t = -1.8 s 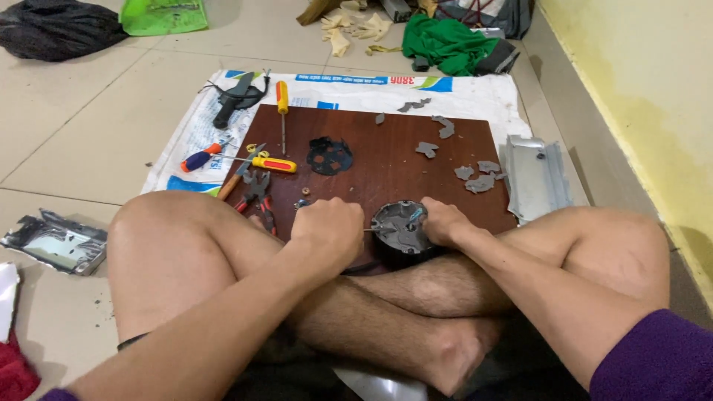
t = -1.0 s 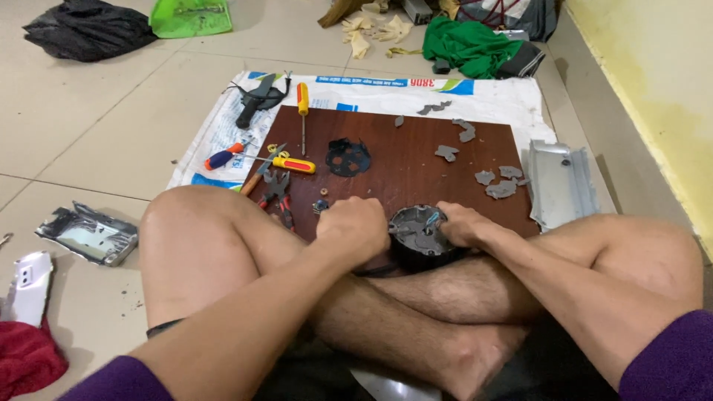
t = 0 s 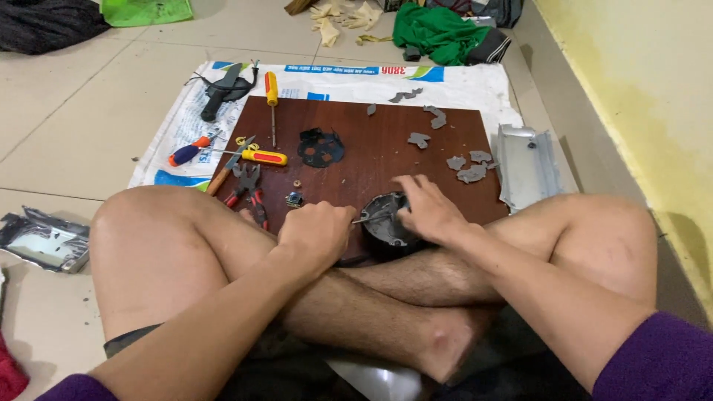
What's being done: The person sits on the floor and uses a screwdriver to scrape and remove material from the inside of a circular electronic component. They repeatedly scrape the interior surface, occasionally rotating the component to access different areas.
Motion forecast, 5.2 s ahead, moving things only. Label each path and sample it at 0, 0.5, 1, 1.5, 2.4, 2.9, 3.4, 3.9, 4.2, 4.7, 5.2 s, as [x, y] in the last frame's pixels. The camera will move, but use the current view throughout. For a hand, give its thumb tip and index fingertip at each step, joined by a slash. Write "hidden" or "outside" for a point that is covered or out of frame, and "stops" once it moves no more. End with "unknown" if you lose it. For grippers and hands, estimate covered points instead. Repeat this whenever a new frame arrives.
round black housing with grey filling and cable: [388, 224] [389, 220] [382, 215] [390, 215] [393, 218] [396, 222] [401, 226] [405, 228] [400, 227] stops
screwdriver with long thin shaft: [358, 221] [360, 218] [350, 219] [350, 214] [340, 217] [340, 219] [350, 225] [351, 225] [344, 223] [343, 214] [346, 224]
grey filling fragment: hidden hidden [405, 171] [461, 200] stops
left hand: [344, 228]/[340, 228] [338, 227]/[342, 229] [333, 228]/[334, 233] [332, 231]/[336, 220] [322, 212]/[321, 215] [323, 218]/[323, 218] [328, 225]/[323, 228] [332, 222]/[328, 222] [327, 222]/[322, 223] [327, 216]/[322, 218] [334, 225]/[323, 223]
right hand: [399, 212]/[392, 184] [398, 211]/[392, 205] [402, 179]/[403, 179] [412, 214]/[418, 198] [408, 214]/[407, 193] [408, 214]/[405, 199] [410, 212]/[407, 201] [407, 218]/[404, 208] [408, 214]/[405, 205] [407, 210]/[406, 200] [412, 210]/[411, 198]

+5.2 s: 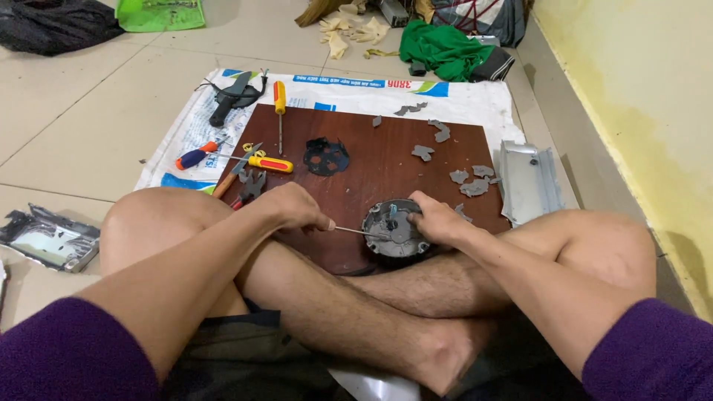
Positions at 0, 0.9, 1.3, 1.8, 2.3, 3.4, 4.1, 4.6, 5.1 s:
screwdriver with long thin shaft: [344, 229] [350, 230] [348, 231] [357, 235] [362, 239] [357, 226] [355, 236] [367, 247] [378, 253]
left hand: [332, 230]/[322, 228] [333, 227]/[318, 212] [330, 229]/[325, 228] [337, 234]/[328, 239] [345, 239]/[338, 241] [339, 229]/[329, 238] [350, 244]/[354, 244] [360, 253]/[352, 251] [364, 257]/[363, 261]
right hand: [409, 217]/[408, 205] [407, 217]/[406, 203] [409, 217]/[410, 205] [412, 219]/[413, 206] [418, 222]/[419, 209] [397, 235]/[399, 237] [424, 229]/[428, 210] [415, 223]/[414, 215] [420, 225]/[419, 223]

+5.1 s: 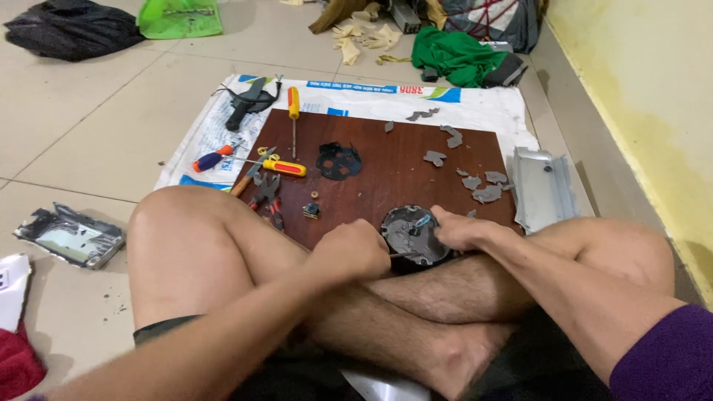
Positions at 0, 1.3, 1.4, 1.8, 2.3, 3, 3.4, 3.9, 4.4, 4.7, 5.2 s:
round black housing with grey filling and cable: [414, 236] [416, 219] [423, 214] [417, 224] [425, 221] [430, 217] [430, 213] [437, 222] [445, 216] [450, 218] [451, 213]
screwdriver with long thin shaft: [396, 255] [388, 241] [393, 245] [409, 250] [429, 257] [430, 255] [426, 248] [423, 253] [422, 241] [428, 247] [445, 239]
left hand: [381, 259]/[380, 262] [374, 245]/[374, 252] [380, 247]/[383, 255] [389, 252]/[376, 255] [436, 283]/[433, 293] [425, 269]/[434, 276] [415, 275]/[416, 271] [411, 266]/[410, 274] [410, 253]/[413, 246] [420, 260]/[424, 257] [435, 261]/[445, 263]
right hand: [435, 230]/[434, 227] [419, 217]/[427, 200] [432, 214]/[449, 194] [418, 222]/[435, 201] [437, 220]/[437, 218] [440, 218]/[444, 225] [439, 218]/[458, 218] [445, 189]/[457, 191] [458, 186]/[467, 192] [462, 188]/[471, 194] [468, 188]/[477, 194]

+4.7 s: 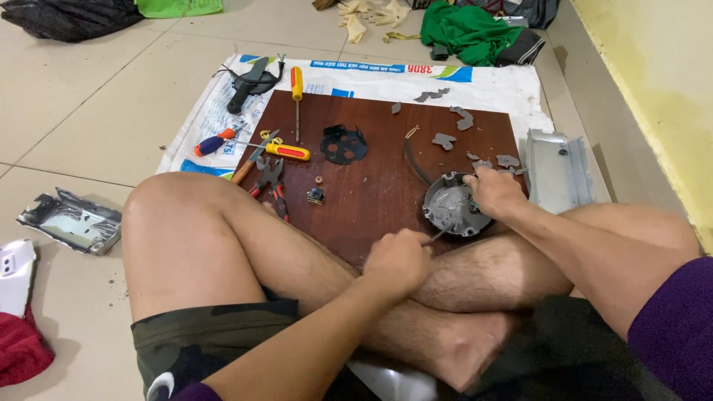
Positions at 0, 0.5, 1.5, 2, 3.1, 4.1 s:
round black housing with grey filling and cable: [457, 205] [458, 200] [440, 210] [434, 214] [424, 217] [429, 222]
screwdriver with long thin shaft: [433, 237] [451, 228] [391, 221] [385, 205] [370, 208] [405, 215]
left hand: [425, 251]/[428, 247] [440, 252]/[451, 253] [375, 222]/[380, 224] [358, 202]/[356, 203] [343, 205]/[358, 210] [373, 207]/[391, 209]
right hand: [470, 174]/[479, 180] [476, 174]/[485, 180] [455, 182]/[460, 179] [444, 189]/[450, 187] [433, 192]/[438, 194] [435, 203]/[443, 203]

